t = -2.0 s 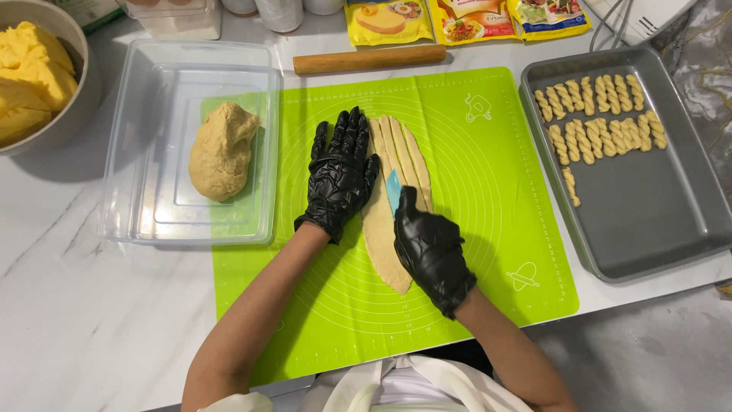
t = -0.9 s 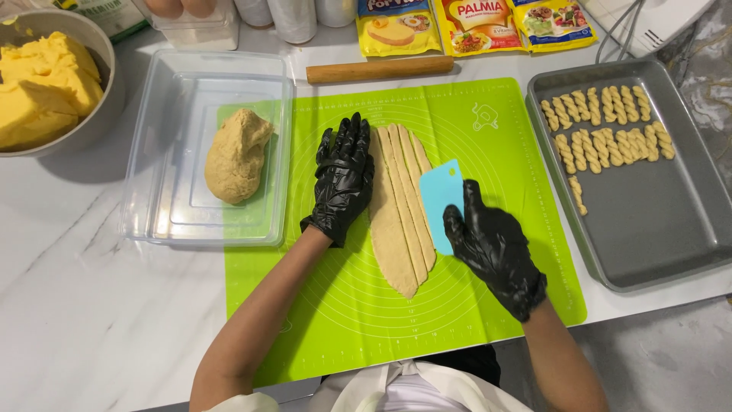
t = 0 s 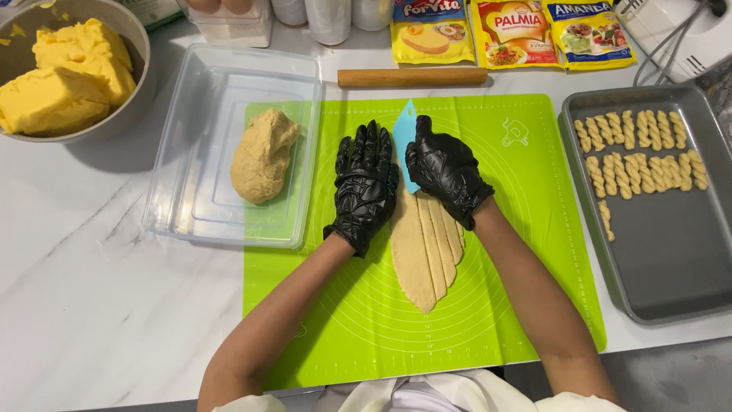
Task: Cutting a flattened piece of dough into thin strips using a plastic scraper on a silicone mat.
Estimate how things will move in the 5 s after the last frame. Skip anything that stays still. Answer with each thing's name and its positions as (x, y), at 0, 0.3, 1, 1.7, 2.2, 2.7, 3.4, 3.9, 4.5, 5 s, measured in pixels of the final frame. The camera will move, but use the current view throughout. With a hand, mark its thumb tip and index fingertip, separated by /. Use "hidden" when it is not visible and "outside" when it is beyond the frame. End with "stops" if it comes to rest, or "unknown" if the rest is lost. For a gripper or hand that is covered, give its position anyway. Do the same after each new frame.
blue plastic dough scraper: (406, 145) (407, 147) (403, 143) (395, 100) (398, 134) (401, 163) (411, 215) (409, 234) (400, 143) (411, 232)
left hand: (394, 169)/(389, 134) (399, 171)/(392, 135) (402, 176)/(400, 139) (398, 176)/(397, 141) (398, 178)/(398, 143) (395, 172)/(398, 138) (396, 174)/(396, 138) (396, 173)/(394, 138) (395, 186)/(397, 143) (396, 175)/(394, 139)
right hand: (416, 144)/(434, 118) (414, 145)/(430, 116) (403, 164)/(415, 124) (395, 120)/(409, 87) (405, 160)/(414, 129) (419, 197)/(409, 167) (420, 245)/(430, 217) (410, 277)/(416, 252) (389, 165)/(394, 134) (422, 255)/(429, 228)

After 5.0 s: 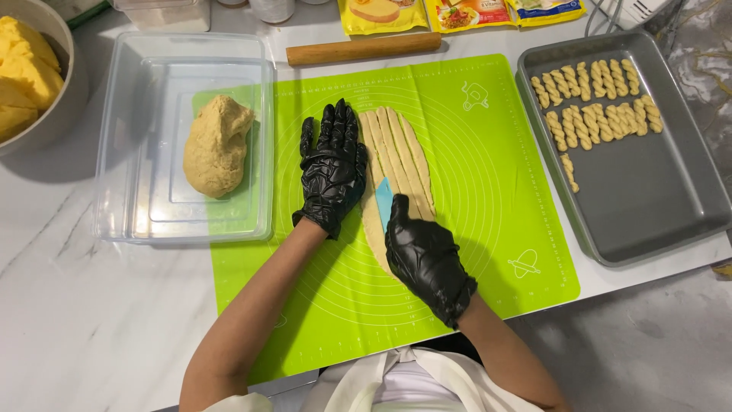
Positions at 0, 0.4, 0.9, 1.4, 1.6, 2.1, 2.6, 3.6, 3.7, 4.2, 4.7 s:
blue plastic dough scraper: (384, 207) (390, 239) (378, 152) (386, 175) (382, 133) (463, 91) (475, 92) stops
thin dough strip: (420, 160) (420, 160) (420, 160) (420, 160) (420, 160) (420, 160) (420, 160) (495, 150) (524, 141) (524, 149) (525, 166)
left hand: (363, 151)/(357, 115) (358, 147)/(351, 109) (364, 148)/(361, 113) (366, 147)/(359, 112) (359, 142)/(352, 109) (368, 151)/(361, 110) (390, 138)/(403, 104) (415, 125)/(418, 115) (432, 129)/(431, 115) (455, 193)/(463, 151) (438, 182)/(437, 156)
right hand: (397, 228)/(400, 200) (403, 261)/(404, 235) (381, 159)/(389, 124) (386, 182)/(404, 142) (388, 120)/(413, 80) (472, 85)/(491, 56) (450, 150)/(444, 127) (454, 147)/(455, 122) (455, 146)/(454, 123) (455, 163)/(451, 145) (466, 152)/(458, 133)

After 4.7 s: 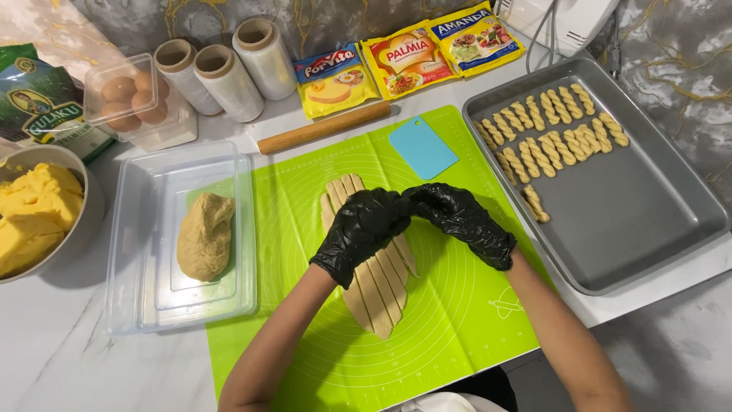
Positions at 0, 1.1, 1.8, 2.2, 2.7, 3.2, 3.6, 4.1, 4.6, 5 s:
thin dough strip: (405, 241) (438, 214) (447, 244) (444, 242) (442, 241) (451, 230) (450, 230) (452, 224) (445, 234) (438, 225)
left hand: (409, 233)/(406, 208) (425, 210)/(426, 198) (466, 291)/(458, 234) (457, 299)/(442, 230) (445, 287)/(431, 224) (474, 247)/(459, 198) (463, 261)/(454, 202) (459, 262)/(450, 204) (456, 296)/(443, 229) (448, 281)/(429, 213)
right hand: (412, 209)/(403, 193) (442, 226)/(439, 215) (446, 282)/(449, 241) (431, 298)/(448, 241) (439, 294)/(454, 241) (435, 251)/(443, 209) (432, 263)/(451, 208) (443, 250)/(460, 200) (432, 259)/(446, 207) (432, 281)/(450, 226)

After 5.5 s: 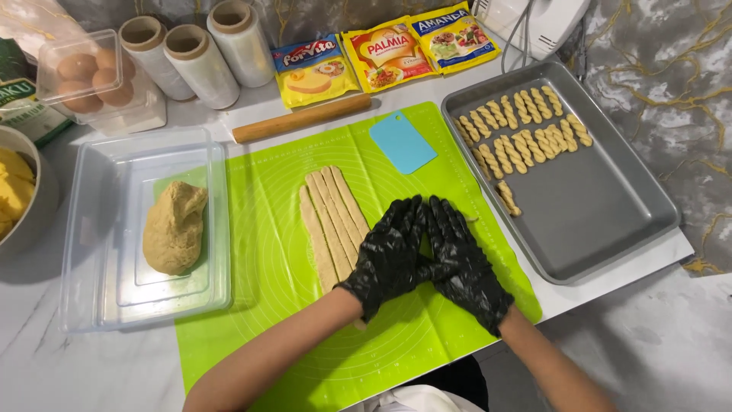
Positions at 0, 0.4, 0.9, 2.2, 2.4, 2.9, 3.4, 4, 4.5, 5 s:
left hand: (435, 267)/(427, 206) (433, 267)/(424, 205) (430, 256)/(413, 199) (428, 242)/(426, 199) (416, 222)/(411, 202) (403, 199)/(393, 187) (418, 231)/(415, 193) (419, 238)/(419, 199) (415, 226)/(414, 187) (425, 248)/(419, 197)
right hand: (411, 273)/(424, 217) (416, 263)/(428, 208) (418, 256)/(436, 205) (418, 245)/(423, 203) (456, 232)/(449, 204) (445, 211)/(449, 193) (421, 229)/(428, 189) (416, 255)/(428, 208) (413, 240)/(427, 195) (410, 260)/(426, 207)

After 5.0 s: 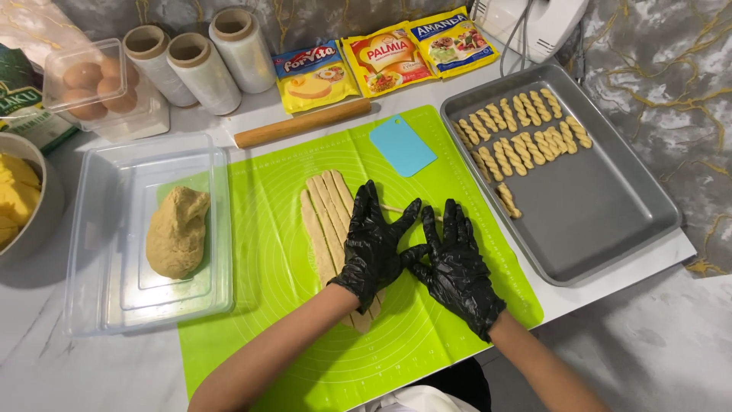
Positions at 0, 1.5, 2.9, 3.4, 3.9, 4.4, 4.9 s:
left hand: (425, 251)/(419, 200) (406, 245)/(401, 201) (414, 237)/(409, 195) (413, 233)/(415, 197) (392, 233)/(396, 192) (399, 246)/(400, 204) (381, 213)/(380, 179)
right hand: (410, 262)/(425, 210) (413, 256)/(432, 208) (409, 259)/(423, 209) (410, 247)/(419, 200) (422, 251)/(436, 201) (405, 265)/(423, 216) (446, 231)/(449, 203)

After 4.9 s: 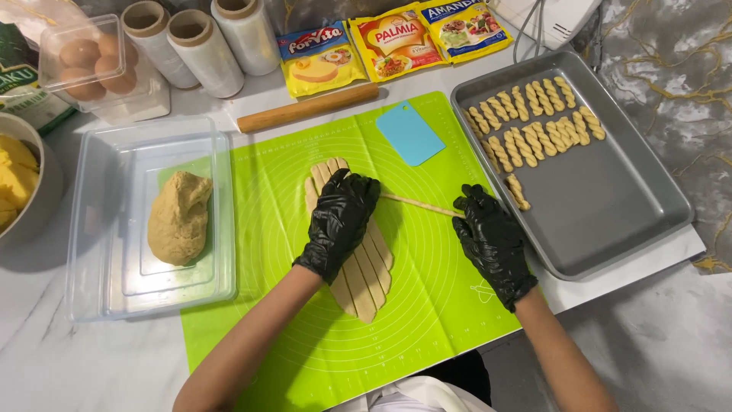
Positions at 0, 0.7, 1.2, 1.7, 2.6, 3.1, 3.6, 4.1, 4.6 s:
thin dough strip: (421, 205) (434, 209) (421, 211) (413, 223) (412, 217) (425, 213) (411, 217) (408, 211) (425, 211)
left hand: (387, 204)/(387, 169) (409, 173)/(396, 168) (381, 188)/(391, 177) (381, 186)/(392, 175) (410, 175)/(400, 167) (391, 180)/(399, 174) (390, 174)/(402, 167) (395, 192)/(392, 154) (430, 208)/(441, 186)
right hand: (453, 223)/(457, 195) (467, 240)/(469, 215) (430, 299)/(442, 246) (429, 288)/(442, 238) (436, 259)/(442, 245) (439, 282)/(448, 248) (437, 281)/(424, 257) (397, 254)/(418, 234) (427, 217)/(432, 198)

